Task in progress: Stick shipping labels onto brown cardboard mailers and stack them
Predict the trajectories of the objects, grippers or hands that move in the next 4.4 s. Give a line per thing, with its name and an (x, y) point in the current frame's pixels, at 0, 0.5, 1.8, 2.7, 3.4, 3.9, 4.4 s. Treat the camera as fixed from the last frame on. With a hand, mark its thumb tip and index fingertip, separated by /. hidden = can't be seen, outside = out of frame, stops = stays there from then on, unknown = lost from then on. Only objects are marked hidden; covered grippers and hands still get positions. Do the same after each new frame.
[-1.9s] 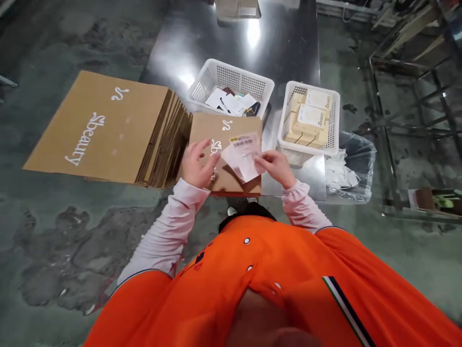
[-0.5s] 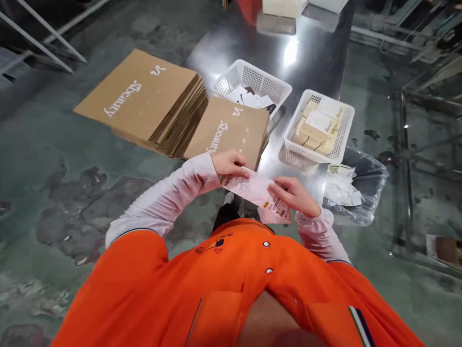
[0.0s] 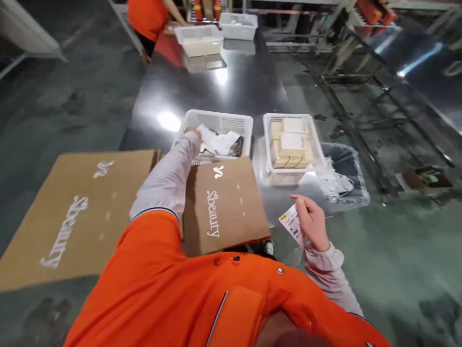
strip of shipping labels: (293, 224) (300, 250) (292, 300) hidden (224, 232) (233, 271) (254, 262)
brown cardboard mailer: (225, 204) (225, 204) (225, 204) (225, 204) (223, 197) (304, 190) (306, 222)
right hand: (298, 200)/(292, 198) (294, 223)/(300, 218) (305, 303)/(299, 286) (226, 199)/(227, 183) (244, 212)/(248, 197) (327, 215)/(325, 203) (269, 285)/(257, 262)

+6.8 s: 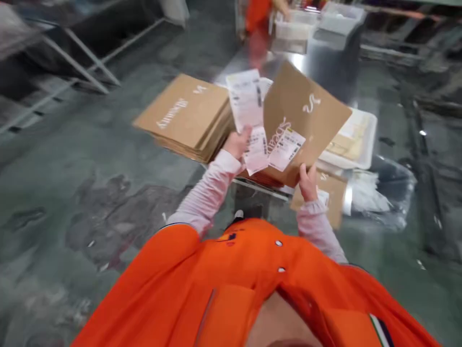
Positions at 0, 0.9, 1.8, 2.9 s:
strip of shipping labels: (248, 116) (264, 188) (254, 178) (270, 130)
brown cardboard mailer: (300, 123) (324, 194) stops
brown cardboard mailer: hidden (263, 145) (263, 145) (308, 129)
left hand: (252, 128)/(256, 137) (271, 176)/(266, 174) (251, 180)/(250, 185) (265, 139)/(260, 143)
right hand: (313, 165)/(309, 165) (267, 185)/(266, 179) (254, 149)/(255, 139) (324, 171)/(329, 163)

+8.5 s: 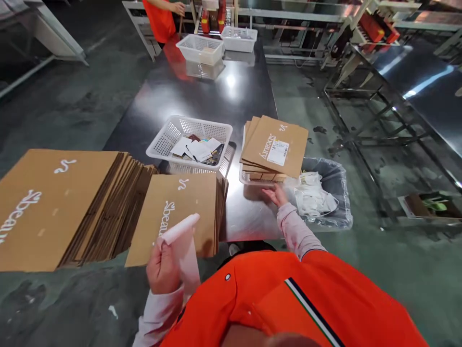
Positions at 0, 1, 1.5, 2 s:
brown cardboard mailer: (276, 146) (239, 64) stops
white basket of small boxes: (269, 169) (237, 85) stops
right hand: (272, 184)/(274, 185) (240, 113)/(243, 110) (247, 180)/(244, 179) (239, 283)/(227, 290)

